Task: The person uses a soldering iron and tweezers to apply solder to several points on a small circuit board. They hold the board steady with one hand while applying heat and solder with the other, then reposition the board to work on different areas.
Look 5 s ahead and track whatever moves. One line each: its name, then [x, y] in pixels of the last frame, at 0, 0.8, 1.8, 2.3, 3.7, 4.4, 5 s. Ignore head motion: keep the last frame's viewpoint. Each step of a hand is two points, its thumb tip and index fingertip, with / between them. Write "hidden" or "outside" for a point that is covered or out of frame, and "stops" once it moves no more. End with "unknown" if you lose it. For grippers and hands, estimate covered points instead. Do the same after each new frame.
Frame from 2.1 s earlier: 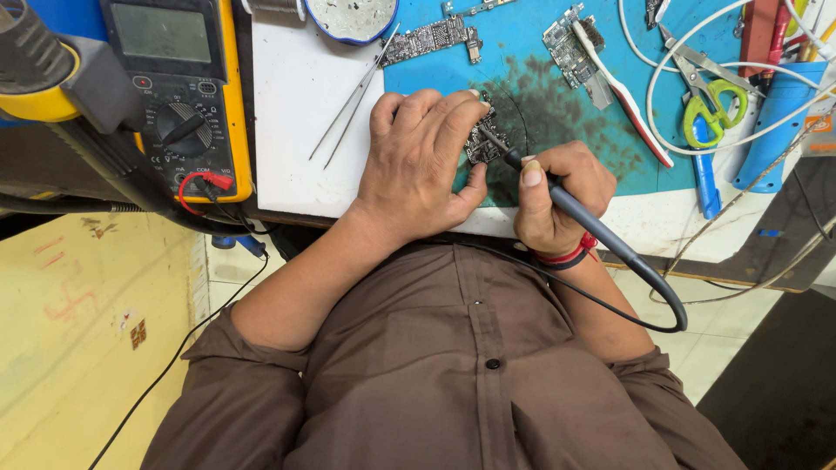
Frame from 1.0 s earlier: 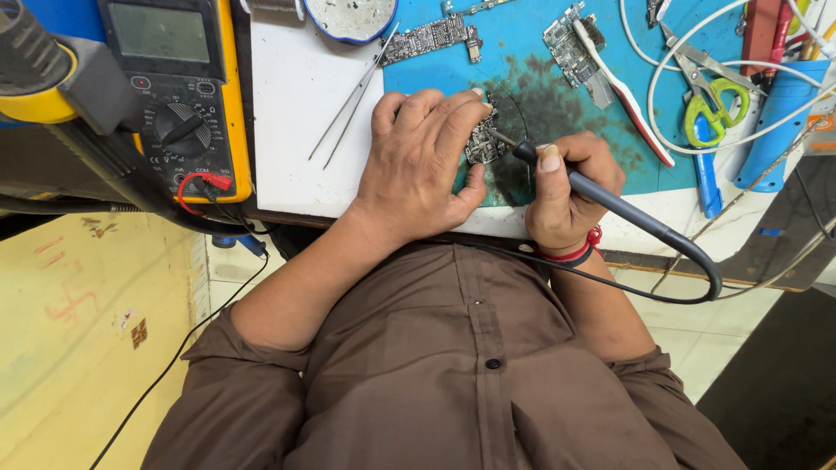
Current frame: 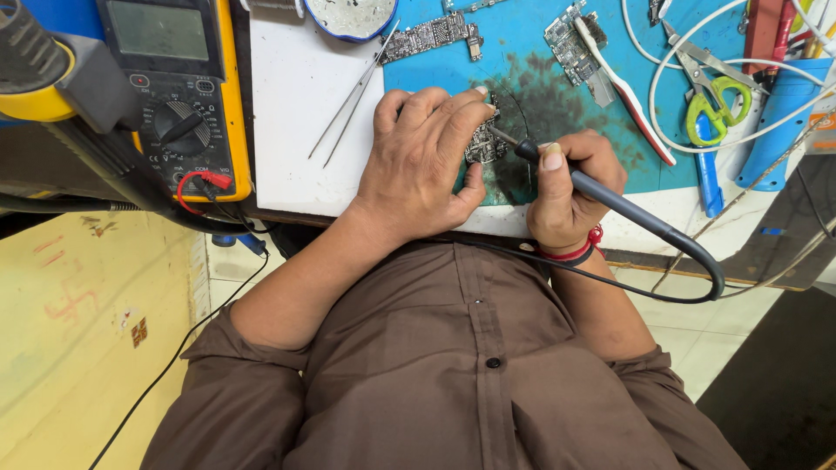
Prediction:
right hand: [554, 149]/[551, 157] [557, 152]/[553, 158] [553, 150]/[551, 157] [553, 151]/[552, 158] [552, 150]/[550, 159] [570, 150]/[570, 145] [550, 160]/[550, 157]

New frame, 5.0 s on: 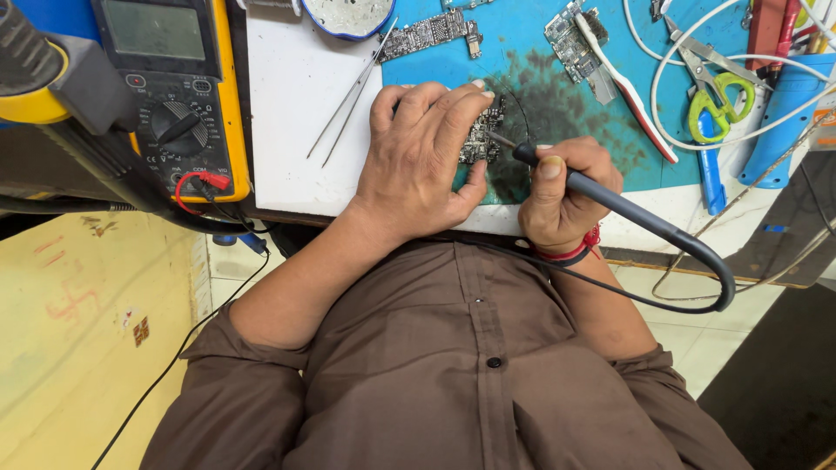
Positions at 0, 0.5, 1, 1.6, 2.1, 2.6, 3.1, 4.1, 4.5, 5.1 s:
gray soldering iron: [590, 189] [593, 183] [592, 182] [605, 167] [570, 151] [504, 139] stops
metal tweezers: [355, 91] [355, 91] [355, 91] [355, 91] [355, 91] [348, 92] [381, 102] [262, 62] [259, 60] [262, 52]
small black circuit board: [481, 132] [480, 132] [481, 132] [480, 127] [476, 112] [470, 101] stops
left hand: [479, 165]/[484, 96] [479, 166]/[484, 98] [479, 166]/[485, 98] [478, 161]/[483, 93] [437, 118]/[415, 69] [346, 86]/[334, 77] [394, 115]/[386, 76] [316, 30]/[294, 14] [313, 24]/[301, 29] [316, 21]/[302, 21]
right hand: [551, 158]/[551, 155] [551, 147]/[548, 151] [550, 146]/[547, 151] [574, 135]/[572, 127] [540, 110]/[552, 88] [461, 131]/[491, 82] [459, 134]/[491, 85] [462, 139]/[492, 92] stops

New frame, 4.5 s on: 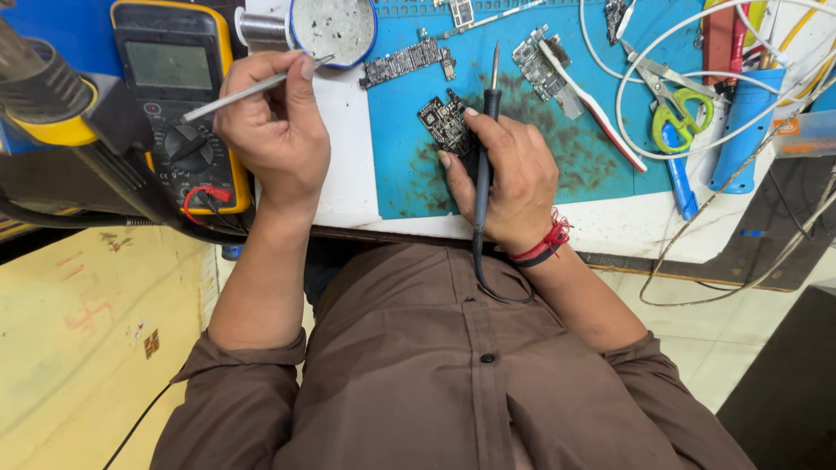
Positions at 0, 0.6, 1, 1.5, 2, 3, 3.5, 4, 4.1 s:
gray soldering iron: [486, 151] [486, 152] [487, 152] [488, 152] [526, 156] [553, 195] [548, 193] stops
metal tweezers: [256, 89] [260, 82] [245, 78] [251, 75] [269, 96] [392, 116] stops
left hand: [308, 56]/[297, 60] [311, 53]/[299, 53] [300, 54]/[289, 52] [305, 51]/[295, 48] [335, 76]/[328, 75] [441, 113]/[432, 114] stops
right hand: [446, 154]/[472, 111] [448, 154]/[472, 113] [449, 153]/[474, 112] [450, 153]/[475, 112] [502, 144]/[533, 110] [518, 156]/[516, 158] [509, 152]/[511, 156] stops

